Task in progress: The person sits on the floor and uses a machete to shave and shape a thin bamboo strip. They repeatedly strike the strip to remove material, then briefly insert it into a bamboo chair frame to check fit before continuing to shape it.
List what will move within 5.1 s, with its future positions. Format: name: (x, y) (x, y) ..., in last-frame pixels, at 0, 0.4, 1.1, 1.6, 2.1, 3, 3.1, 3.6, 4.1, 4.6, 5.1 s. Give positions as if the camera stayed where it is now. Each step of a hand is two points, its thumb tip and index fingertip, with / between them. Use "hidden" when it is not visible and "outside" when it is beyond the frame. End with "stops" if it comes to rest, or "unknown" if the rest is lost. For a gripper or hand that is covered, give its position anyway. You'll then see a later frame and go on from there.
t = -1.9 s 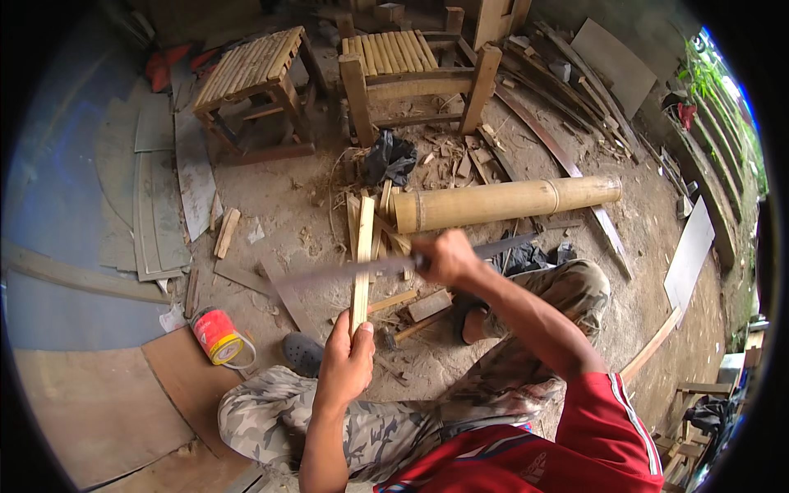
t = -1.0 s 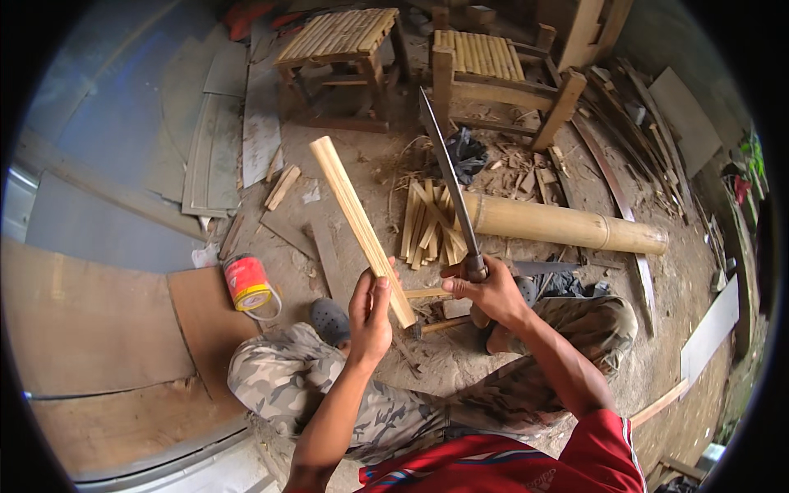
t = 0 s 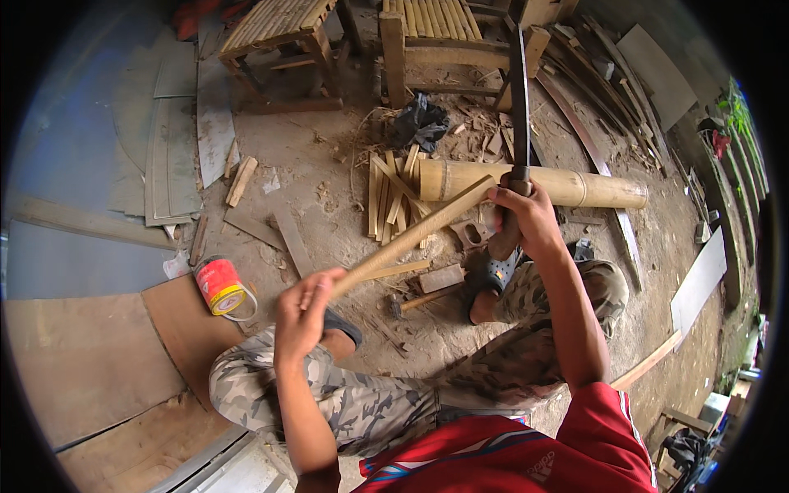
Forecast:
machete: (520, 123) (509, 129) (346, 281) (380, 245) (356, 278) (375, 259) (386, 213) (385, 256) (468, 146) (355, 282) (371, 259)
thin bamboo strip: (404, 240) (438, 258) (375, 231) (376, 230) (372, 230) (384, 235) (389, 234) (382, 241) stops
left hand: (328, 278)/(337, 273) (421, 321)/(423, 320) (368, 281)/(386, 268) (365, 283)/(381, 284) (365, 274)/(380, 279) (375, 278)/(386, 280) (380, 277)/(390, 283) (370, 285)/(382, 277) (363, 285)/(376, 279) (374, 292)/(376, 291) (374, 291)/(372, 278)
right hand: (491, 190)/(502, 190) (475, 193)/(486, 193) (427, 286)/(435, 273) (444, 243)/(452, 244) (427, 269)/(433, 257) (434, 244)/(440, 240) (451, 218)/(459, 214) (448, 240)/(455, 234) (496, 185)/(504, 191) (416, 285)/(427, 274) (430, 247)/(436, 242)

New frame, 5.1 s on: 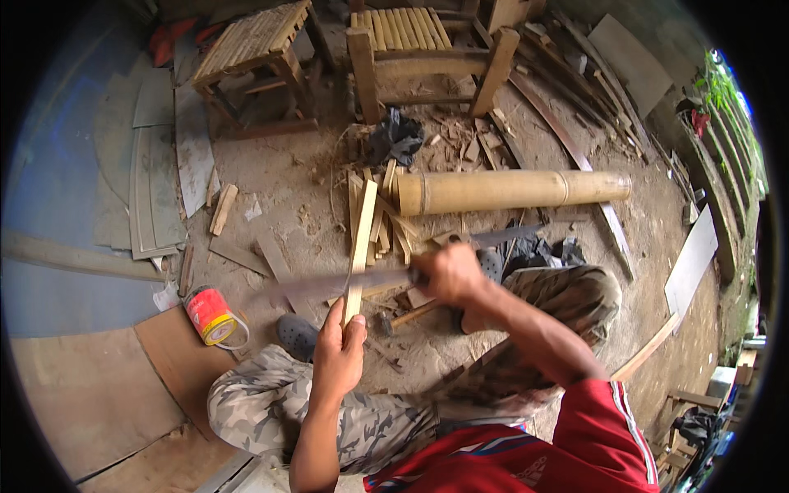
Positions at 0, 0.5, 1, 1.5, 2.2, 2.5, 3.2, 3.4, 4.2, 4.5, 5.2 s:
machete: (355, 281) (361, 262) (389, 214) (399, 198) (359, 278) (362, 299) (380, 252) (371, 257) (377, 243) (375, 276) (401, 216)
thin bamboo strip: (359, 259) (359, 261) (369, 268) (369, 258) (359, 263) (365, 261) (368, 263) (368, 266) (368, 270) (377, 269) (355, 258)
left hand: (359, 314)/(356, 301) (362, 312)/(364, 301) (365, 322)/(361, 307) (367, 319)/(368, 301) (366, 309)/(375, 304) (370, 313)/(363, 312) (370, 312)/(364, 315) (371, 312)/(366, 312) (372, 316)/(367, 321) (377, 318)/(372, 317) (365, 309)/(372, 306)
right hand: (412, 264)/(418, 259) (414, 265)/(420, 261) (440, 228)/(446, 221) (446, 228)/(451, 229) (421, 284)/(430, 264) (419, 282)/(426, 271) (425, 245)/(434, 245) (419, 262)/(427, 258) (423, 258)/(431, 255) (432, 256)/(436, 251) (447, 243)/(454, 244)

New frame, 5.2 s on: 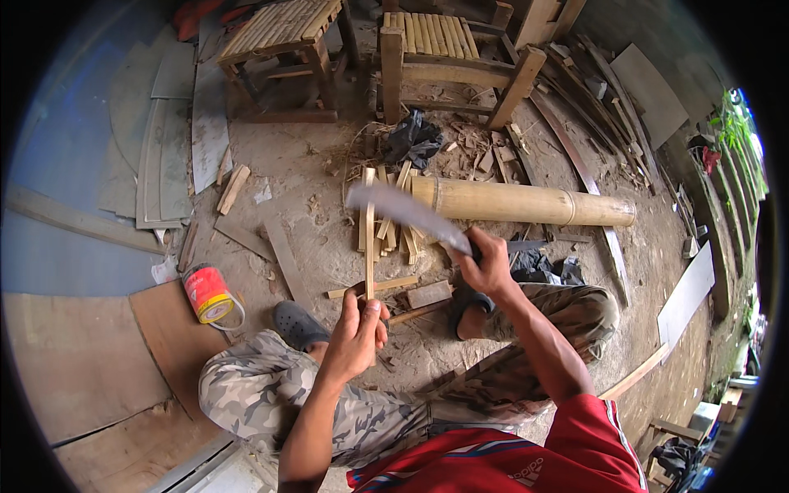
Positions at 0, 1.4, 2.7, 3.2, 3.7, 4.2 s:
machete: (417, 214) (418, 198) (359, 290) (368, 273) (373, 261) (448, 176)
thin bamboo strip: (369, 250) (387, 256) (373, 281) (380, 286) (385, 288) (365, 281)
left hand: (373, 301)/(380, 299) (378, 304)/(392, 292) (379, 308)/(383, 294) (388, 312)/(392, 296) (389, 313)/(395, 295) (368, 312)/(378, 293)
right hand: (458, 246)/(465, 248) (456, 234)/(460, 236) (411, 294)/(418, 284) (419, 275)/(422, 273) (419, 263)/(427, 266) (474, 215)/(479, 221)

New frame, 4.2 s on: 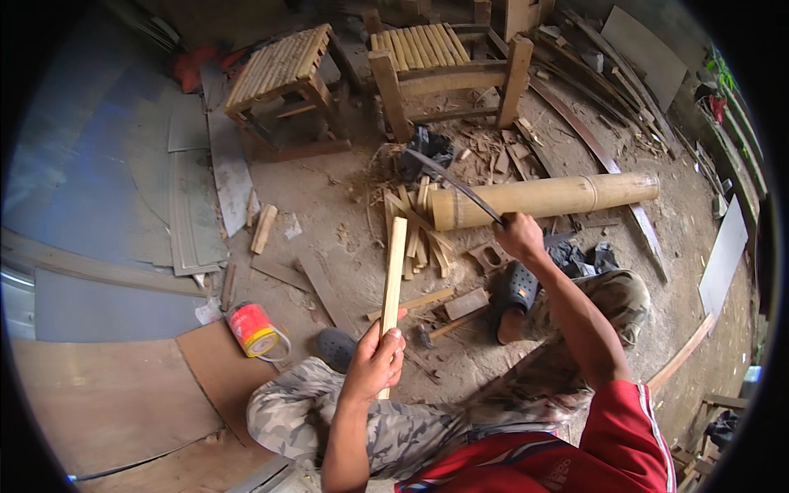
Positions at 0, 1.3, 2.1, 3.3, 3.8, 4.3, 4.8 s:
machete: (461, 186) (428, 226) (447, 199) (374, 344) (403, 268) (400, 291) (402, 307)
thin bamboo strip: (391, 303) (405, 313) (421, 290) (396, 275) (390, 273) (396, 273) (398, 272)
left hand: (397, 331)/(405, 312) (411, 343)/(414, 328) (423, 322)/(417, 299) (391, 319)/(396, 302) (386, 317)/(391, 299) (386, 315)/(396, 299) (385, 321)/(395, 308)
right hand: (492, 220)/(499, 225) (470, 250)/(473, 253) (434, 259)/(435, 263) (434, 330)/(434, 318) (458, 269)/(464, 269) (450, 286)/(450, 278) (456, 278)/(458, 274)

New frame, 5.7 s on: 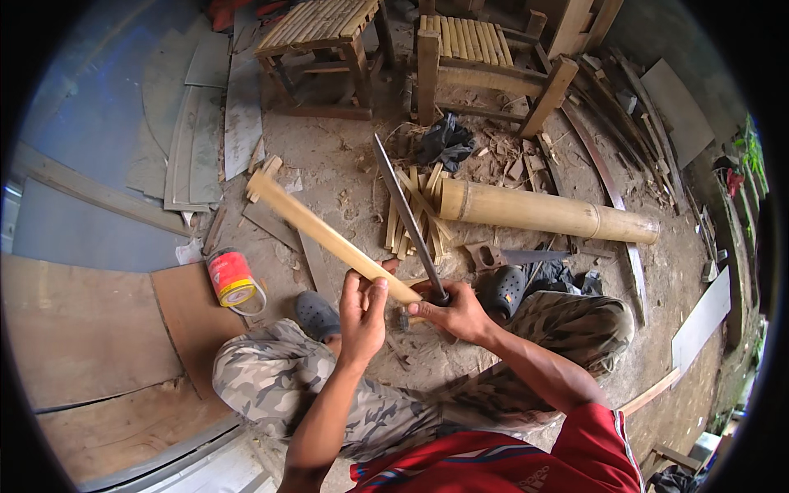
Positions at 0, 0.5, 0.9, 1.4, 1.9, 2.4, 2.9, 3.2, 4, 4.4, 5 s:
machete: (411, 226) (531, 177) (536, 185) (393, 258) (404, 251) (386, 286) (442, 208) (442, 195) (398, 259) (400, 272) (435, 215)
thin bamboo strip: (335, 243) (400, 254) (451, 286) (407, 251) (411, 249) (403, 247) (418, 257) (406, 250) (410, 246) (416, 248) (414, 258)
left hand: (380, 280)/(379, 263) (324, 273)/(334, 260) (407, 305)/(440, 315) (381, 283)/(405, 278) (388, 286)/(398, 304) (385, 280)/(393, 300) (392, 295)/(400, 316) (386, 285)/(394, 308) (392, 286)/(398, 311) (393, 288)/(398, 316) (396, 288)/(402, 308)
right hand: (409, 308)/(413, 297) (489, 230)/(493, 245) (507, 211)/(505, 229) (438, 291)/(447, 286) (452, 277)/(458, 274) (434, 288)/(439, 282) (479, 235)/(480, 244) (473, 246)/(478, 248) (449, 273)/(455, 272) (446, 275)/(454, 275) (477, 243)/(484, 238)

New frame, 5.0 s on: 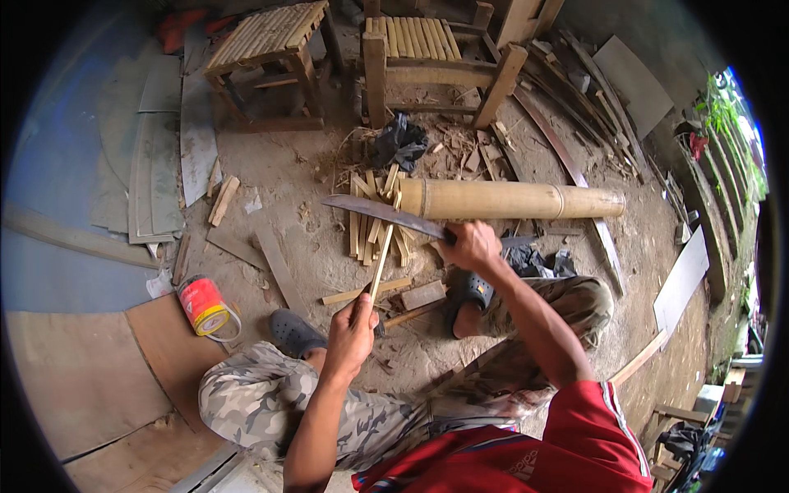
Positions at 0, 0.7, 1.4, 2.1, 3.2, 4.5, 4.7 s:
machete: (397, 217) (405, 193) (337, 320) (346, 304) (344, 310) (364, 269) (365, 267)
thin bamboo strip: (380, 263) (358, 251) (362, 255) (367, 256) (368, 258) stops
left hand: (365, 295)/(375, 314) (342, 289)/(367, 287) (346, 290)/(370, 289) (351, 293)/(367, 319) (355, 302)/(368, 321) stops
right hand: (442, 239)/(448, 234) (433, 235)/(444, 240) (382, 330)/(405, 307) (392, 303)/(416, 286) (390, 317)/(411, 297) (398, 286)/(424, 281) (402, 284)/(425, 281)

